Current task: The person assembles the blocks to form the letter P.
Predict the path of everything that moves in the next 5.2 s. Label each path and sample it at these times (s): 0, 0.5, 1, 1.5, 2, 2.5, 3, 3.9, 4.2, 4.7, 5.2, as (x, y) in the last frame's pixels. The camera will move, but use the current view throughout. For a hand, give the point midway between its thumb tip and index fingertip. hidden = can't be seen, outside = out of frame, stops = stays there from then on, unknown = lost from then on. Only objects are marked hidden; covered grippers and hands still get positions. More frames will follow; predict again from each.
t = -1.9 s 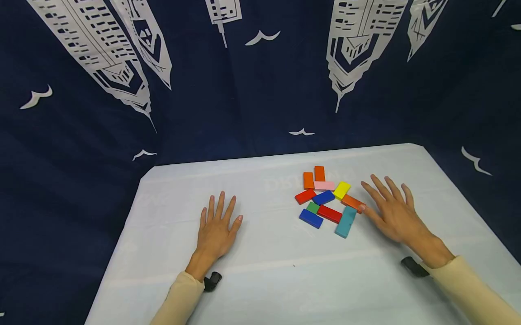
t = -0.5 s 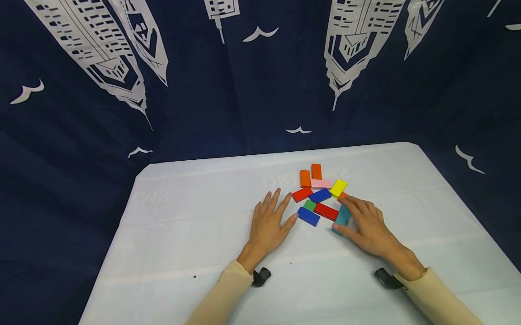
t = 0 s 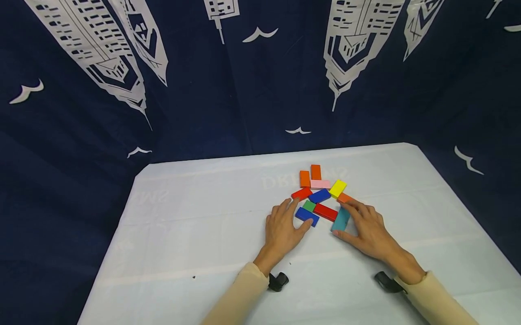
blue block: (308, 216) (307, 216) (308, 217) (308, 217) (301, 218) (273, 232) (245, 254) (239, 271) (240, 274) stops
left hand: (310, 209) (316, 215) (317, 216) (316, 215) (308, 217) (280, 235) (250, 257) (244, 273) stops

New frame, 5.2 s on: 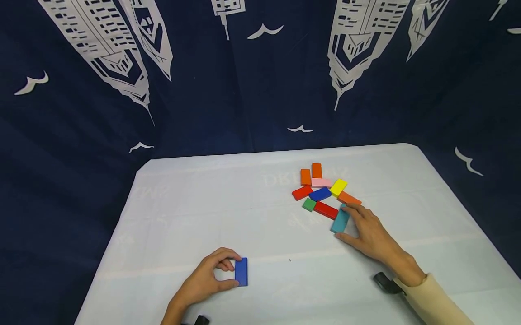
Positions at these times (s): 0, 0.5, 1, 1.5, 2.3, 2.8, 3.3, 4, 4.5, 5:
teal block: (340, 220) (341, 220) (334, 216) (310, 217) (261, 231) (246, 237) (241, 240) stops
right hand: (346, 222) (347, 222) (341, 218) (314, 218) (266, 231) (250, 236) (244, 240) (244, 239) (247, 235) (281, 211)

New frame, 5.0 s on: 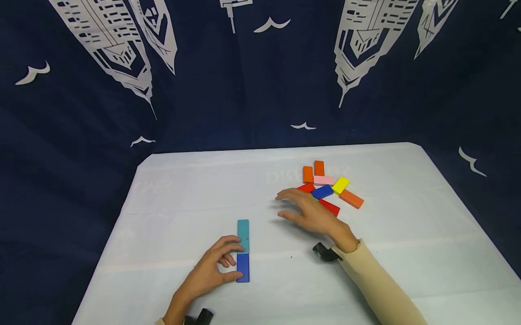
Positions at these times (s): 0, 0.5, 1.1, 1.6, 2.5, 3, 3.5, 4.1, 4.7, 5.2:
orange block: (352, 199) (352, 199) (350, 201) (349, 204) (350, 202) (338, 196) (312, 197) (277, 198) (247, 206) (242, 210)
right hand: (284, 208) (341, 190) (354, 198) (351, 207) (353, 204) (341, 198) (316, 200) (280, 201) (250, 206) (245, 211)

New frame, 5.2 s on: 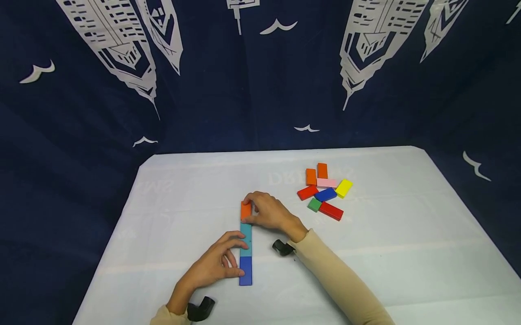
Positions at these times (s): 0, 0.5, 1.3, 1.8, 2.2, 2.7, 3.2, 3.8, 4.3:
right hand: (248, 213) (251, 212) (251, 212) (265, 207) (290, 204) (328, 202) (335, 209) (335, 219) (336, 216)

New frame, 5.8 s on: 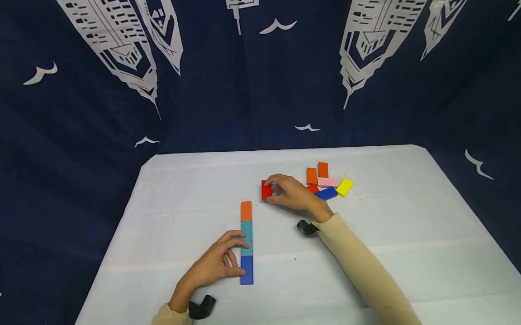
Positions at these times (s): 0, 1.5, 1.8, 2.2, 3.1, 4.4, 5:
dark red block: (266, 190) (247, 193) stops
right hand: (272, 193) (253, 195) (253, 193) (253, 193) (272, 191) (311, 191) (307, 190)

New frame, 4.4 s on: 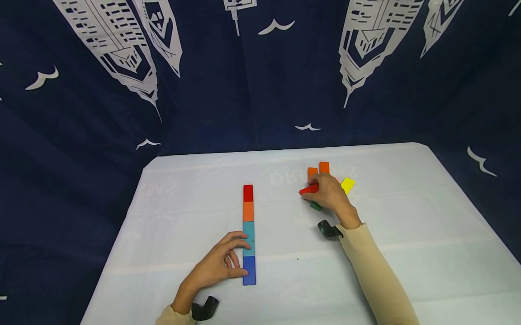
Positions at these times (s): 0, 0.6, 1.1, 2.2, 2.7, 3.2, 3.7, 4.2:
bright red block: (309, 190) (305, 191) (303, 192) (284, 180) (263, 175) (249, 171) (248, 176) (248, 178)
right hand: (312, 190) (308, 190) (306, 194) (288, 182) (266, 177) (253, 173) (252, 177) (254, 177)

